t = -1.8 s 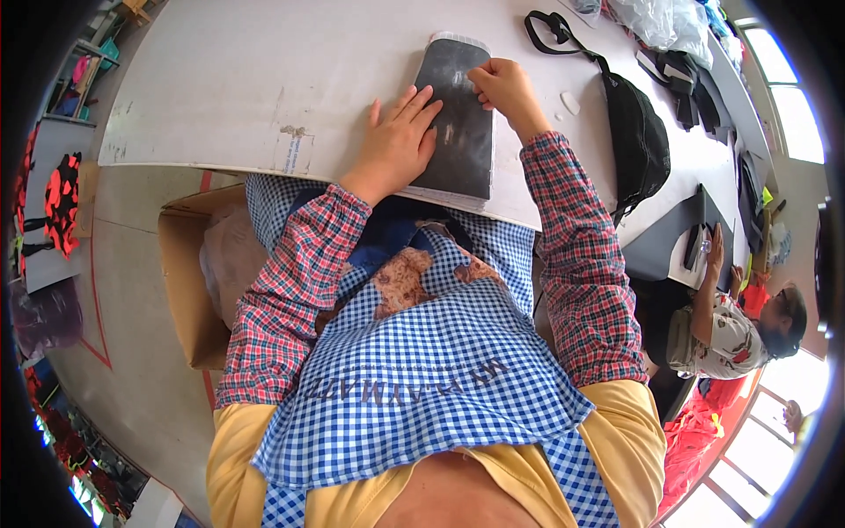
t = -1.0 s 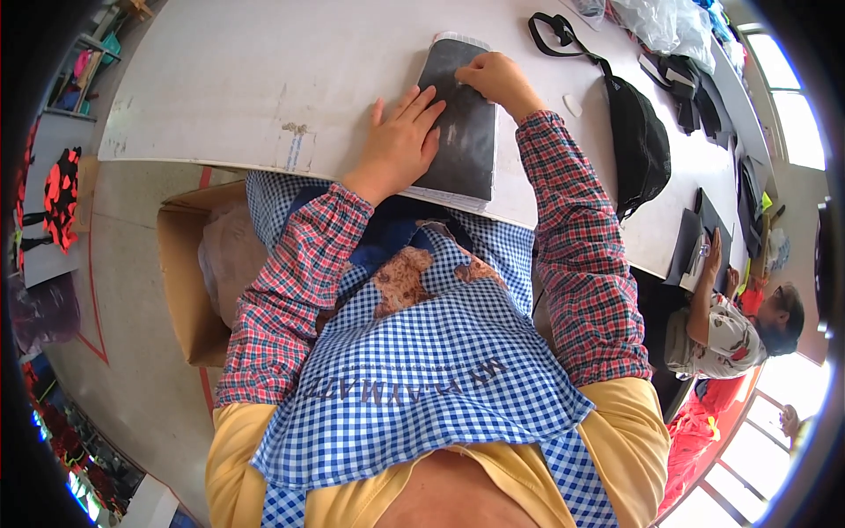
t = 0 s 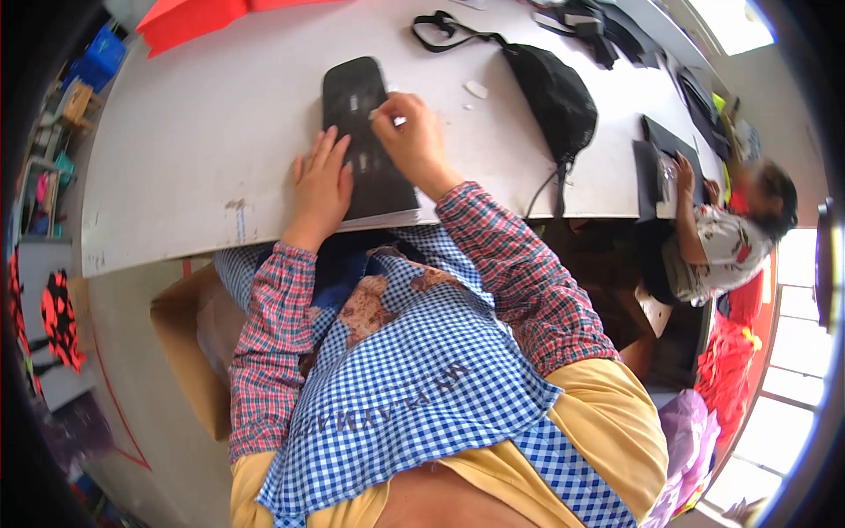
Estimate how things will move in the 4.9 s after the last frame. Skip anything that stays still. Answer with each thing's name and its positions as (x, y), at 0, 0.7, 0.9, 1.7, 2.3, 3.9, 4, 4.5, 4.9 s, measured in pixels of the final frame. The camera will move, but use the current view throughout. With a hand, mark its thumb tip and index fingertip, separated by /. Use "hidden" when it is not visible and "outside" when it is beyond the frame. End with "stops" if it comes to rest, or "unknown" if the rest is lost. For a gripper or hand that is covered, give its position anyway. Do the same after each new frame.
dark slotted template: (362, 135) (436, 122) (443, 131) (392, 160) (392, 164) (409, 153) (408, 156) (382, 149) (368, 146)
small white chalk piece: (374, 115) hidden hidden hidden hidden hidden hidden (406, 135) (380, 136)
light gray patterned fabric piece: hidden (363, 144) (363, 144) (346, 135) (342, 132) (221, 339) stops
left hand: (345, 169)/(344, 139) (363, 186)/(355, 166) (363, 190)/(357, 170) (363, 182)/(364, 168) (341, 186)/(341, 173) (223, 245)/(217, 232) (238, 232)/(232, 217) (336, 219)/(333, 183) (338, 220)/(330, 178)
right hand: (376, 117)/(382, 115) (459, 111)/(449, 113) (460, 130)/(449, 134) (419, 157)/(410, 161) (419, 156)/(412, 161) (438, 152)/(427, 156) (435, 153)/(424, 158) (411, 133)/(412, 139) (381, 136)/(387, 136)

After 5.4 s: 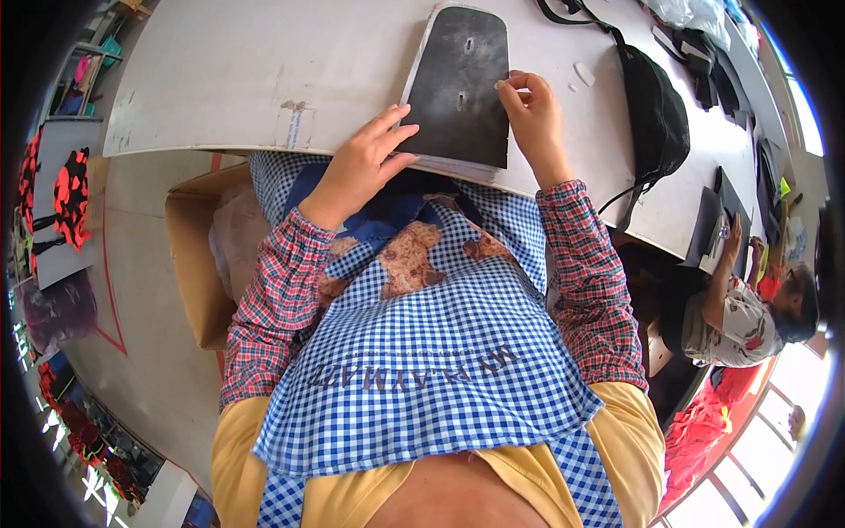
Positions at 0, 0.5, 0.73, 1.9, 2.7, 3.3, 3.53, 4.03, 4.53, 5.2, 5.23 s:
small white chalk piece: (500, 84) (498, 89) (495, 91) (485, 94) (457, 98) (464, 71) (466, 62) (470, 43) (466, 44) (493, 52) (494, 52)
left hand: (409, 157)/(415, 127) (408, 157)/(414, 127) (408, 157)/(413, 127) (428, 121)/(433, 95) (433, 95)/(447, 72) stops
right hand: (501, 84)/(505, 88) (499, 93)/(504, 93) (497, 94)/(501, 95) (486, 100)/(491, 96) (462, 96)/(470, 100) (458, 96)/(469, 99) (464, 84)/(469, 94) (470, 40)/(479, 47) (468, 40)/(478, 44) (497, 52)/(501, 57) (495, 55)/(499, 60)

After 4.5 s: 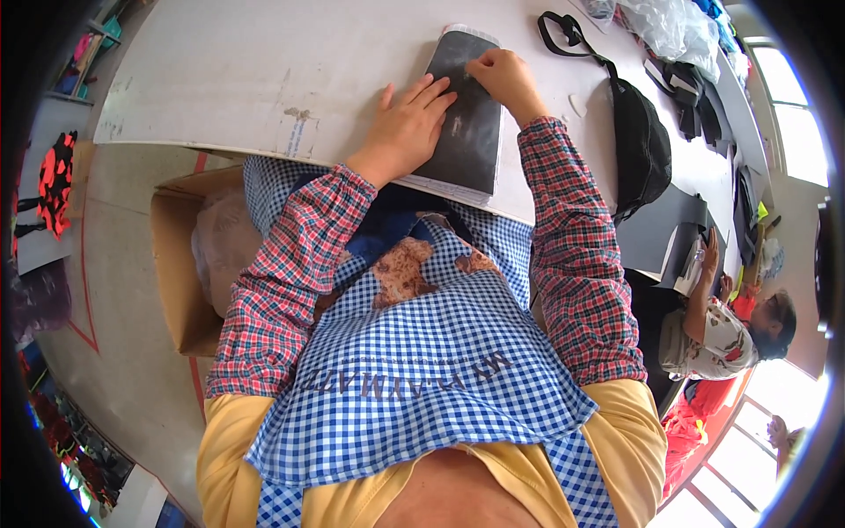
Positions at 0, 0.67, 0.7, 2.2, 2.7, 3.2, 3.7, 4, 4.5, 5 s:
dark slotted template: (461, 111) (461, 106) (461, 105) (488, 154) (501, 146) (503, 142) (488, 141) (487, 142) (488, 143) (506, 137)
small white chalk piece: (467, 69) (495, 79) (495, 80) hidden hidden hidden hidden hidden hidden hidden
light gray patterned fabric piece: hidden hidden hidden (460, 116) (461, 113) (462, 112) (457, 109) (453, 109) (235, 137) (233, 258)
left hand: (437, 118)/(451, 96) (435, 118)/(448, 95) (434, 118)/(448, 95) (440, 134)/(436, 130) (441, 135)/(439, 129) (443, 139)/(441, 130) (460, 177)/(460, 155) (465, 174)/(468, 157) (195, 192)/(194, 185) (257, 251)/(255, 252)
right hand: (470, 65)/(479, 69) (499, 80)/(501, 84) (497, 82)/(499, 87) (510, 153)/(483, 147) (520, 151)/(493, 142) (526, 144)/(506, 141) (516, 146)/(501, 145) (518, 144)/(502, 143) (517, 146)/(503, 148) (529, 146)/(511, 141)

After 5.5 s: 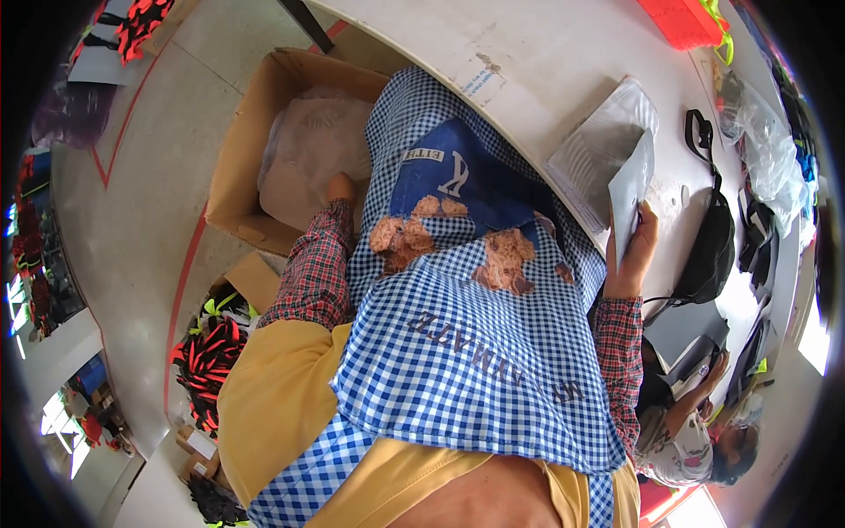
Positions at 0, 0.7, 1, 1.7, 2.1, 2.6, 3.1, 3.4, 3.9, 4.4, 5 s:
dark slotted template: (631, 191) (632, 193) (623, 186) (645, 203) (664, 236) (655, 226) (638, 177) (623, 146) (610, 145) stops
small white chalk piece: hidden hidden hidden hidden hidden hidden (641, 181) (639, 169) (629, 166) stops
light gray patterned fabric piece: (312, 161) (381, 131) stops
left hand: (350, 180)/(345, 182) (377, 236)/(369, 213) (328, 261)/(306, 266) (625, 188)/(621, 176) (572, 133)/(585, 98) (569, 132)/(583, 103) (606, 144)/(599, 138) (585, 125)/(576, 117) (572, 127)/(564, 114) (569, 127)/(564, 110) (591, 142)/(606, 115)
right hand: (645, 208)/(632, 196) (643, 208)/(630, 197) (633, 207)/(621, 198) (652, 218)/(640, 209) (669, 249)/(662, 238) (665, 241)/(655, 234) (646, 186)/(640, 189) (646, 170)/(638, 169) (632, 167)/(626, 168) stops

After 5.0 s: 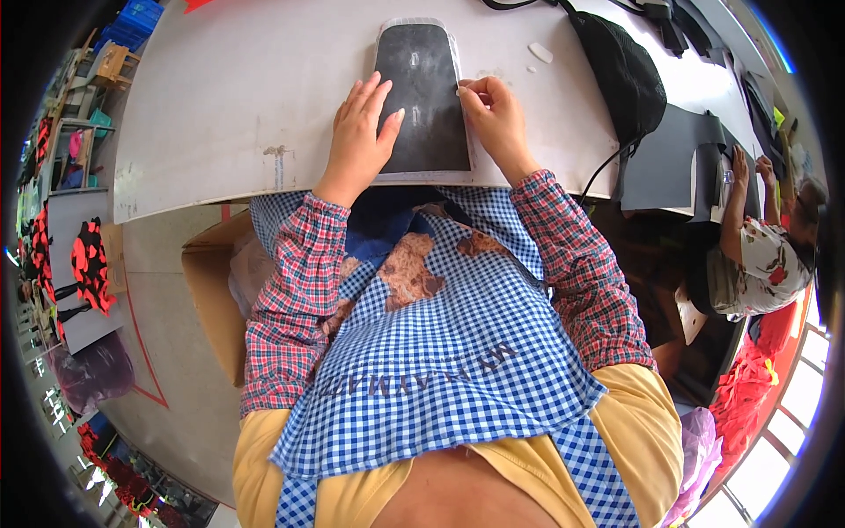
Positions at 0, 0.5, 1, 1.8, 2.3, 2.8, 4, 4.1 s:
dark slotted template: (420, 99) (419, 100) (419, 100) (419, 100) (419, 100) (419, 100) (500, 76) (506, 78)
small white chalk piece: (459, 90) (446, 91) hidden hidden (424, 55) (423, 62) hidden hidden
left hand: (400, 115)/(390, 82) (404, 123)/(395, 92) (407, 122)/(400, 92) (409, 123)/(403, 93) unknown
right hand: (462, 90)/(463, 93) (445, 92)/(449, 99) (421, 104)/(434, 104) (429, 80)/(435, 88) (420, 51)/(432, 56) (423, 56)/(436, 60) (528, 71)/(520, 76) (529, 75)/(521, 79)

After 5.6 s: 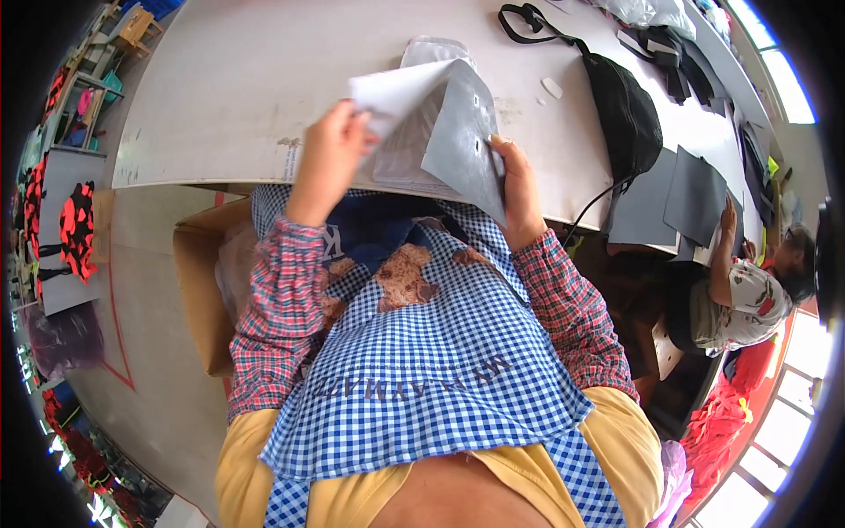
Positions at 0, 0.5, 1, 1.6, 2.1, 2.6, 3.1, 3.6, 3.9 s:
dark slotted template: (466, 140) (475, 140) (489, 136) (460, 127) (433, 113) stops
small white chalk piece: hidden hidden hidden hidden (455, 112) (474, 121) (475, 122) (473, 122) (479, 117)
light gray patterned fabric piece: (403, 95) (182, 245) (263, 282) (241, 275) stops
left hand: (364, 119)/(365, 115) (225, 278)/(218, 268) (295, 287)/(290, 287) (251, 188)/(246, 175) (416, 184)/(414, 147) (408, 181)/(410, 152) (410, 181)/(412, 153) (409, 182)/(410, 154) (409, 158)/(405, 131)
right hand: (495, 140)/(483, 144) (505, 141)/(486, 143) (514, 141)/(496, 139) (494, 123)/(491, 129) (457, 111)/(459, 117) (477, 121)/(479, 124) (476, 124)/(480, 126) (473, 124)/(478, 126) (481, 120)/(484, 122)

